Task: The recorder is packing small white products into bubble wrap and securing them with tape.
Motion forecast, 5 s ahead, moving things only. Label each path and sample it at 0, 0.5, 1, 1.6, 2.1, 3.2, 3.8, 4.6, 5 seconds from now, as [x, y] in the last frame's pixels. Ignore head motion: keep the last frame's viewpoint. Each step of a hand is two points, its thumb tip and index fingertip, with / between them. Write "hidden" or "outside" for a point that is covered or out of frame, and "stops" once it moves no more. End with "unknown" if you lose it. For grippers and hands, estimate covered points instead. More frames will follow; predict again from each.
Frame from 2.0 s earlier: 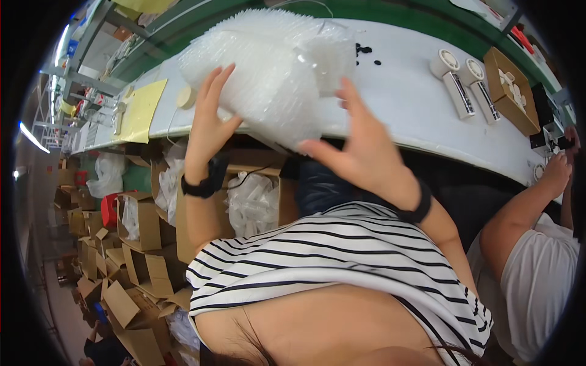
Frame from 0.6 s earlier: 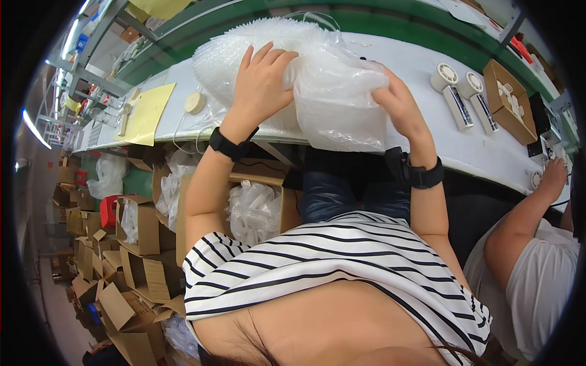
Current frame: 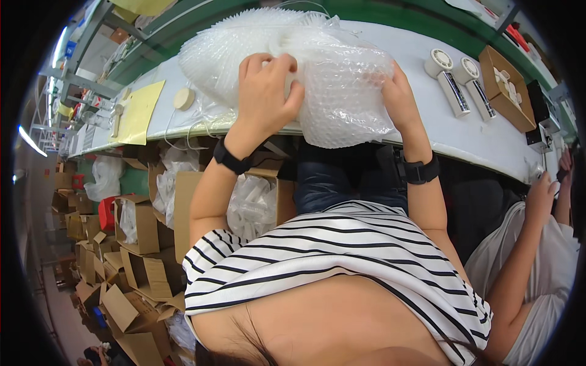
large bundle of bubble wrap bags: [238, 57] [235, 58] [240, 57] [233, 77] [238, 74] [240, 54] [234, 53] [245, 65] [250, 62]
small stack of bubble wrap bags: [346, 94] [342, 81] [334, 57] [307, 63] [312, 71] [347, 40] [335, 22] [328, 37] [331, 52]
left hand: [302, 79]/[294, 63] [317, 89]/[298, 73] [330, 88]/[331, 71] [300, 18]/[304, 10] outside [271, 110]/[281, 67] [263, 93]/[269, 76] [213, 47]/[209, 59] [238, 20]/[223, 9]
right hand: [372, 70]/[363, 55] [332, 126]/[359, 50] [316, 103]/[363, 39] [328, 86]/[336, 57] [333, 90]/[324, 62] [354, 79]/[341, 60] [363, 67]/[343, 43] [322, 78]/[294, 56] [329, 113]/[308, 56]

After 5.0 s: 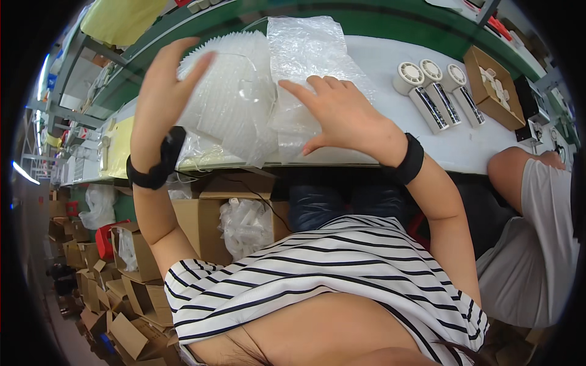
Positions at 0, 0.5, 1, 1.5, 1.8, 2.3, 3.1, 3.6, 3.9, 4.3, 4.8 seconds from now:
small stack of bubble wrap bags: [313, 82] [313, 96] [335, 93] stops
white handheld fan: [420, 95] [417, 90] [414, 86] [459, 120] [435, 130] [420, 136] [420, 139] [426, 145] [432, 144] [437, 139] [444, 150]
clear bubble wrap bag: hidden hidden [366, 90] [371, 71] [369, 70] [379, 81] [427, 88] [414, 85] [418, 92] [440, 100] [440, 128]
left hand: [210, 56]/[194, 42] [317, 84]/[307, 72] [356, 97]/[332, 96] [400, 96]/[389, 91] [400, 107]/[390, 106] [395, 107]/[391, 110] [406, 127]/[406, 115] [417, 138]/[411, 134] [425, 129]/[424, 117] [422, 127]/[423, 115] [436, 159]/[423, 153]
right hand: [315, 142]/[289, 85] [375, 94]/[383, 70] [421, 108]/[434, 100] [461, 141]/[455, 129] [437, 155]/[442, 136] [421, 159]/[427, 142] [423, 161]/[439, 133] [427, 161]/[443, 137] [428, 161]/[456, 132] [439, 142]/[445, 122] [459, 143]/[453, 131]

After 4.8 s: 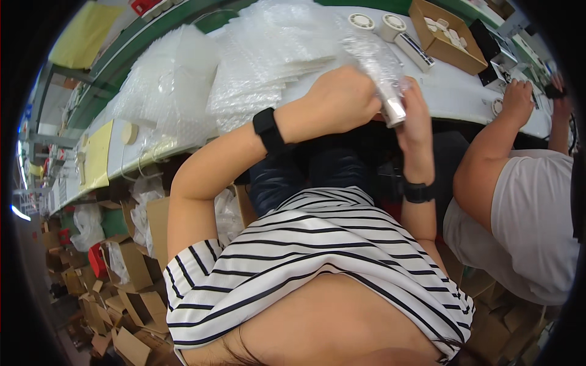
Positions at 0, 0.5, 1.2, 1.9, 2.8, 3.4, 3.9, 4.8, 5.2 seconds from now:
white handheld fan: [386, 91] [380, 172] [203, 227] hidden hidden hidden hidden hidden hidden
white handheld fan: [364, 27] [364, 27] [378, 40] [378, 41] [401, 91] [372, 105] [373, 102] [381, 111] [379, 117]
clear bubble wrap bag: [375, 69] [376, 178] [204, 224] hidden hidden hidden hidden hidden hidden
clear bubble wrap bag: hidden hidden hidden hidden [327, 42] [311, 43] [314, 38] [369, 77] [354, 74]
left hand: [374, 99]/[360, 97] [364, 164]/[360, 178] [206, 234]/[206, 241] [234, 185]/[228, 193] [355, 85]/[348, 81] [345, 73]/[339, 72] [362, 72]/[357, 69] [367, 109]/[362, 100] [362, 103]/[368, 85]
right hand: [402, 81]/[395, 72] [415, 130]/[406, 135] [389, 65]/[403, 54] [384, 62]/[399, 57] [392, 115]/[406, 104] [371, 133]/[388, 119] [374, 127]/[387, 99] [372, 122]/[395, 105] [366, 126]/[394, 104]

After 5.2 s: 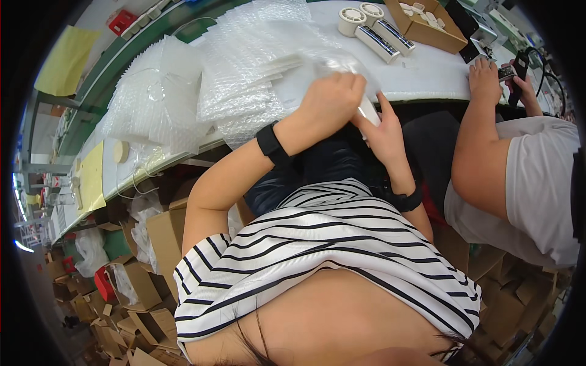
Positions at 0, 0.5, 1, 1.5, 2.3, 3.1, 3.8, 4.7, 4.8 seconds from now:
white handheld fan: [364, 105] [379, 102] [388, 87] [252, 189] hidden hidden hidden hidden hidden
white handheld fan: [368, 36] [368, 36] [368, 36] [368, 36] [366, 34] [377, 47] [389, 77] [368, 88] [367, 83]
clear bubble wrap bag: [334, 66] [362, 90] [373, 97] [250, 193] hidden hidden hidden hidden hidden
clear bubble wrap bag: hidden hidden hidden hidden hidden [307, 37] [308, 41] [324, 35] [323, 35]
left hand: [346, 93]/[349, 76] [357, 88]/[357, 78] [357, 70]/[357, 77] [202, 203]/[208, 203] [246, 188]/[239, 197] [313, 39]/[316, 27] [341, 75]/[336, 63] [351, 65]/[346, 57] [355, 76]/[349, 67]
right hand: [353, 116]/[378, 91] [393, 96]/[371, 97] [423, 86]/[405, 102] [318, 124]/[333, 130] [377, 57]/[393, 51] [372, 71]/[391, 65] [387, 105]/[406, 91] [366, 110]/[378, 86] [367, 105]/[377, 82]

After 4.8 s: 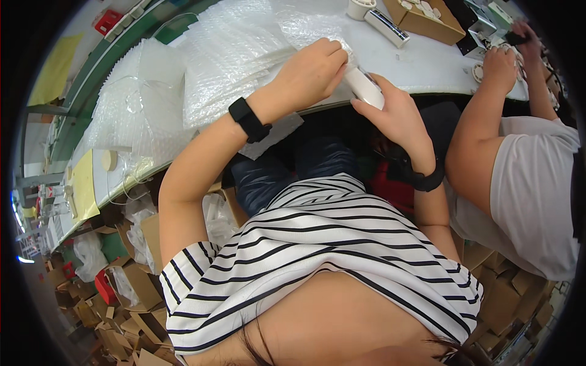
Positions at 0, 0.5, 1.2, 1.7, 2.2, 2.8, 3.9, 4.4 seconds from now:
white handheld fan: [359, 81] [355, 77] [366, 83] [358, 101] [341, 117] [214, 206] hidden hidden
clear bubble wrap bag: [311, 29] [336, 27] [332, 40] [313, 44] [345, 118] [230, 199] hidden hidden
left hand: [345, 73]/[340, 63] [326, 69]/[318, 65] [354, 87]/[357, 76] [355, 91]/[360, 79] [323, 115]/[309, 126] [172, 202]/[183, 210] [201, 236]/[204, 242] [231, 178]/[228, 174]
right hand: [359, 103]/[370, 78] [356, 102]/[358, 88] [351, 100]/[383, 71] [339, 103]/[373, 61] [377, 102]/[365, 107] [333, 130]/[329, 141] [356, 199]/[356, 191] [360, 209]/[361, 205]

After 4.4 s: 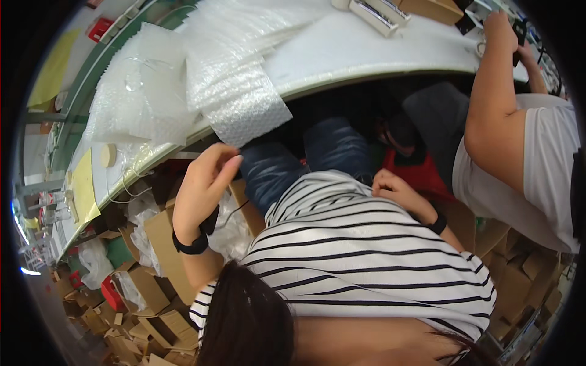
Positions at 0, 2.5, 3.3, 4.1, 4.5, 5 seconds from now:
white handheld fan: [364, 14] [364, 14] [364, 14] [364, 14] [375, 9] [374, 55]
clear bubble wrap bag: hidden hidden hidden hidden outside [309, 10]
left hand: [238, 161]/[234, 158] [368, 60]/[345, 34] [366, 171]/[362, 166] [333, 27]/[322, 25] [316, 14]/[306, 19] [339, 37]/[335, 49]
right hand: [374, 191]/[375, 188] [395, 168]/[400, 134] [374, 202]/[374, 180] [380, 34]/[394, 25] [385, 28]/[391, 31] [392, 69]/[382, 67]

